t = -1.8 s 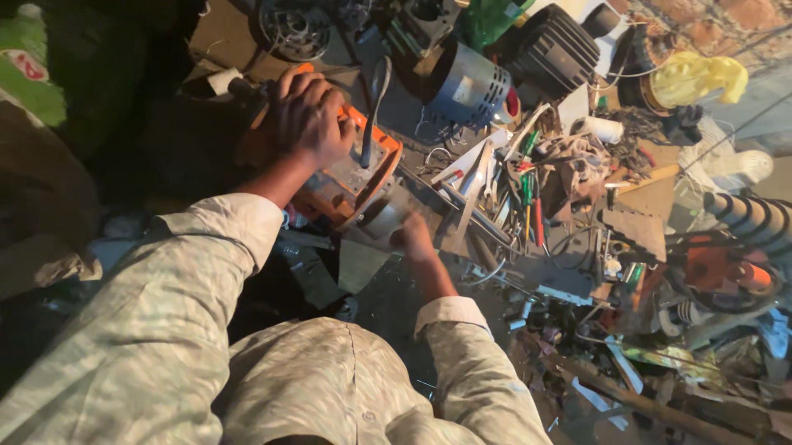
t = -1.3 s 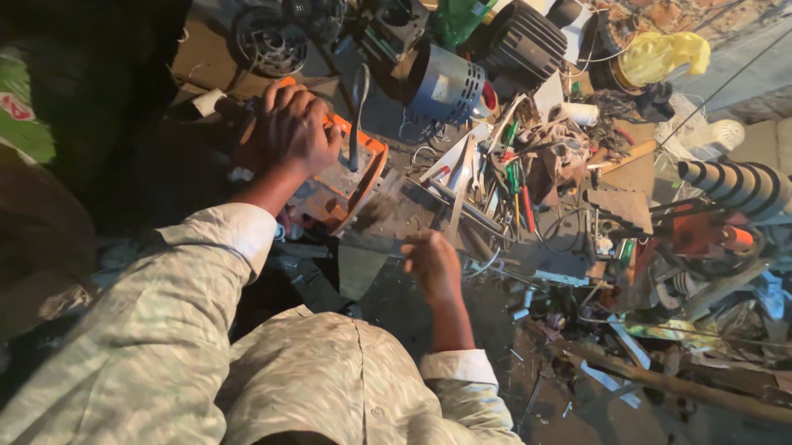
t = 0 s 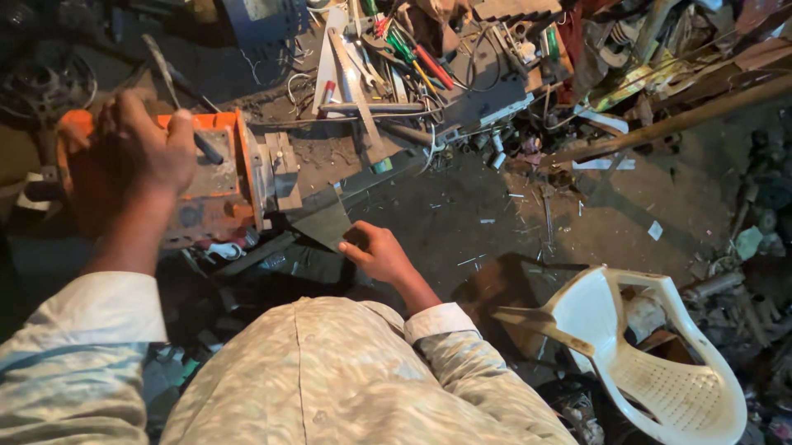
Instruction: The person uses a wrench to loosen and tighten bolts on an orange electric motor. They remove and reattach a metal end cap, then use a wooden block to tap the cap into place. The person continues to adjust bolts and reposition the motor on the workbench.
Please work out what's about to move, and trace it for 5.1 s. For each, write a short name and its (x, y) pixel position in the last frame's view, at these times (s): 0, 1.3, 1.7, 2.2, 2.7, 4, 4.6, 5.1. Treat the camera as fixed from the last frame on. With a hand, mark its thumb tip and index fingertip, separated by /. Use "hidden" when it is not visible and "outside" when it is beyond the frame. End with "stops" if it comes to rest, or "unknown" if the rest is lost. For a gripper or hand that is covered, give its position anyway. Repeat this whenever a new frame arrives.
small steel open-ended wrench: hidden (364, 87) (337, 202) (271, 253) (269, 252) (303, 251) (267, 249) (259, 241)
left hand: (184, 116)/(159, 106) (184, 143)/(145, 105) (193, 136)/(145, 100) (198, 131)/(135, 85) (195, 133)/(138, 94) (195, 131)/(137, 87) (201, 128)/(137, 83) (196, 135)/(143, 101)
right hand: (338, 246)/(347, 240) (362, 76)/(365, 74) (348, 207)/(343, 205) (286, 261)/(280, 263) (279, 252)/(275, 254) (308, 238)/(301, 254) (272, 226)/(266, 259) (265, 219)/(252, 247)

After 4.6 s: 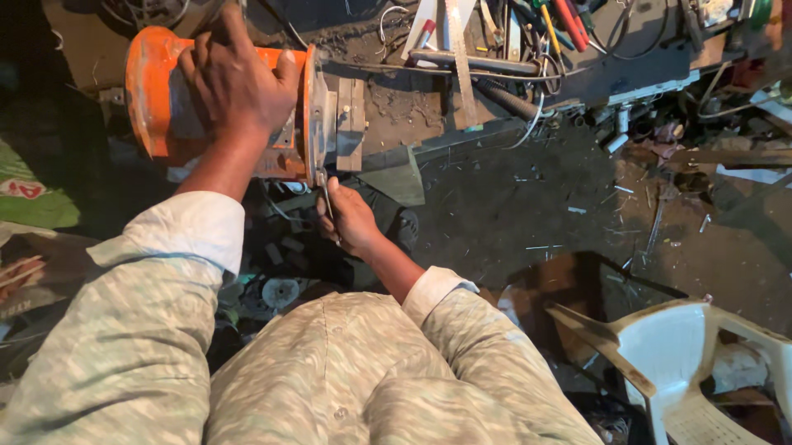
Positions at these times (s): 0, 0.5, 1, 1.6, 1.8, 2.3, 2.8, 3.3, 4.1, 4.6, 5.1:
orange electric motor: (229, 109) (224, 109) (226, 108) (246, 106) (259, 111) (260, 99) (260, 104) (261, 105) (255, 108) (241, 110) (235, 115)
small steel open-ended wrench: (327, 200) (321, 189) (317, 178) (350, 175) (368, 172) (391, 178) (361, 68) (345, 51) (399, 65) (431, 38) (426, 56)
left hand: (281, 58)/outside (275, 65)/(227, 19) (313, 124)/(270, 49) (334, 118)/(295, 58) (350, 113)/(302, 52) (341, 107)/(306, 52) (322, 87)/(303, 49) (300, 48)/(300, 44) (313, 86)/(295, 50) (278, 70)/(240, 47) (270, 79)/(233, 65)
right hand: (336, 178)/(324, 209) (331, 168)/(314, 194) (329, 152)/(311, 183) (351, 184)/(347, 212) (366, 182)/(364, 213) (401, 181)/(408, 178) (367, 67)/(368, 67) (350, 36)/(358, 42) (408, 65)/(416, 60) (410, 46)/(422, 24) (351, 155)/(352, 72)

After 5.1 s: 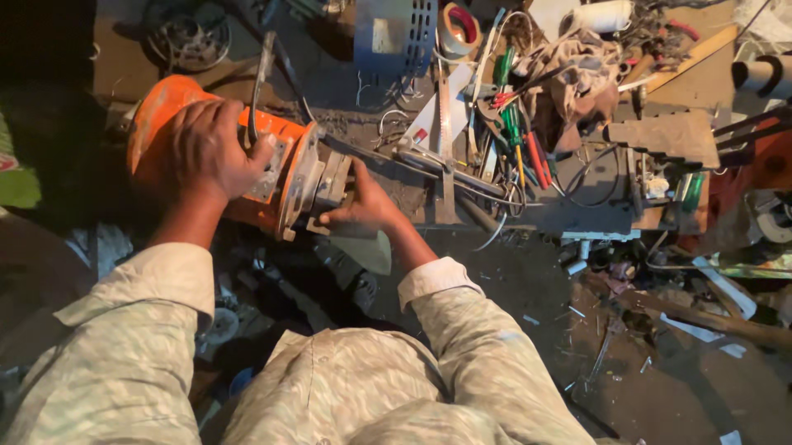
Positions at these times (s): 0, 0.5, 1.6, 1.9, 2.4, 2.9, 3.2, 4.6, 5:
orange electric motor: (225, 158) (227, 157) (241, 155) (252, 152) (258, 161) (239, 168) (204, 182) (231, 132) (264, 160)
left hand: (269, 138)/(240, 118) (269, 135)/(240, 117) (287, 130)/(258, 110) (300, 127)/(271, 111) (272, 92)/(262, 81) (197, 103)/(225, 107) (125, 168)/(152, 160) unknown
right hand: (324, 218)/(348, 148) (326, 203)/(338, 165) (339, 182)/(335, 178) (348, 207)/(372, 137) (312, 214)/(345, 180) (276, 206)/(317, 183) (268, 191)/(297, 159) (299, 185)/(297, 164) (354, 151)/(332, 143)

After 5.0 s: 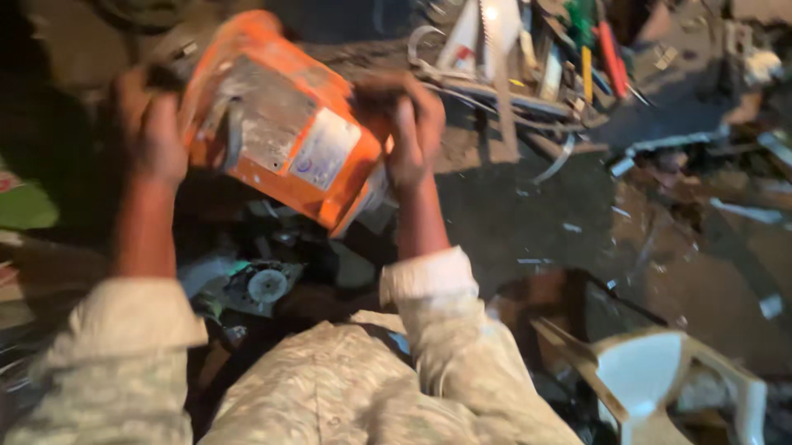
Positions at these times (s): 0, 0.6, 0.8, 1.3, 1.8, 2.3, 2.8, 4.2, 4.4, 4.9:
orange electric motor: (287, 126) (319, 128) (320, 127) (322, 123) (343, 119) (348, 123) (343, 115) (340, 103) (350, 104) (373, 103)
small steel open-ended wrench: (452, 71) (454, 66) (451, 69) (484, 39) (446, 82) (442, 86) (427, 66) hidden hidden hidden
left hand: (173, 94)/(168, 72) (305, 66)/(246, 29) (321, 65)/(266, 39) (328, 57)/(270, 26) (351, 45)/(293, 14) (362, 43)/(300, 8) (386, 77)/(350, 60) (316, 91)/(264, 53) (323, 94)/(283, 62) (348, 76)/(306, 34)
right hand: (402, 99)/(367, 89) (441, 35)/(453, 27) (453, 44)/(459, 42) (504, 52)/(502, 49) (460, 86)/(457, 83) (453, 80)/(453, 81) (424, 65)/(429, 69) (437, 122)/(446, 108) (435, 128)/(436, 109) (451, 124)/(451, 120)

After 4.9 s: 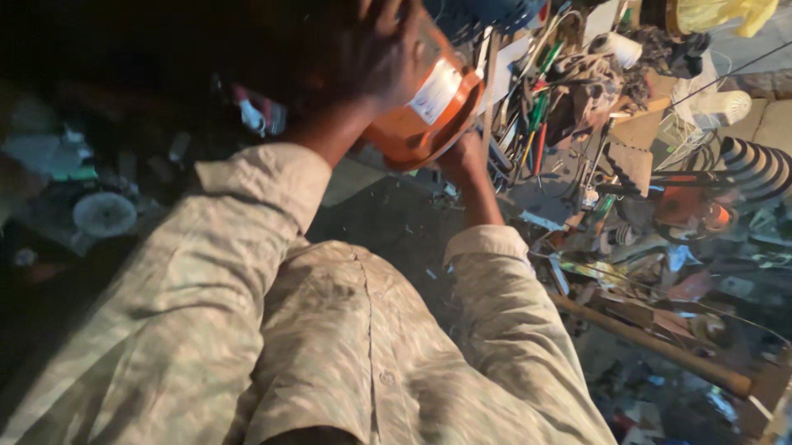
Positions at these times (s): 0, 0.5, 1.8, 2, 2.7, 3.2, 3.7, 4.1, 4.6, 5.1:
orange electric motor: (402, 84) (405, 91) (375, 75) (373, 72) (377, 78) (381, 77) (373, 79) (379, 78) (385, 82) (399, 89)
right hand: (435, 136)/(433, 134) (435, 128)/(442, 131) (392, 144)/(396, 139) (396, 140)/(397, 133) (402, 166)/(384, 170) (392, 154)/(382, 147) (398, 146)/(377, 157) (398, 146)/(381, 144) (430, 148)/(413, 148) (422, 183)/(407, 181)

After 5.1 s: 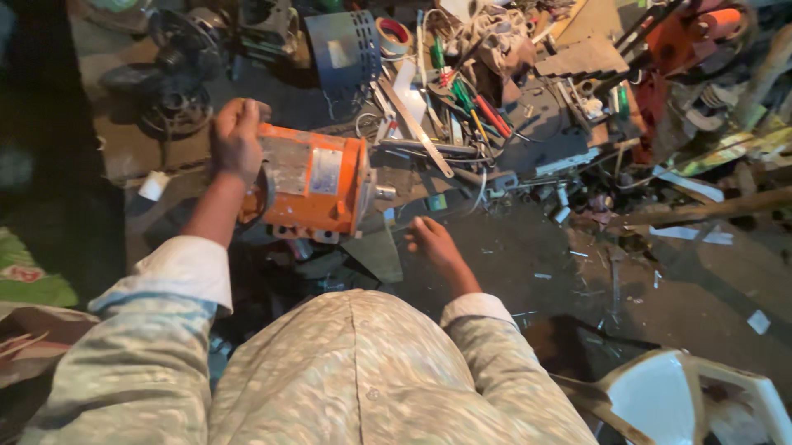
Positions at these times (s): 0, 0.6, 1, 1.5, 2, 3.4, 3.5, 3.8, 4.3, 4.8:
dark grey motor power cable: (266, 198) (265, 211) (256, 211) (255, 217) (236, 208) (128, 189) (136, 199) (147, 186) (191, 152) (288, 51)
left hand: (259, 106)/(264, 113) (274, 225)/(258, 209) (235, 195)/(234, 197) (255, 229)/(245, 228) (227, 218)/(223, 216) (147, 230)/(141, 208) (156, 241)/(149, 215) (171, 259)/(135, 218) (185, 297)/(123, 280) (212, 267)/(156, 248)
right hand: (414, 216)/(406, 223) (423, 252)/(422, 255) (420, 245)/(418, 248) (433, 265)/(434, 270) (452, 307)/(458, 320) (439, 285)/(445, 292) (437, 277)/(443, 283) (439, 246)/(447, 247) (403, 165)/(414, 153) (429, 30)/(428, 33)

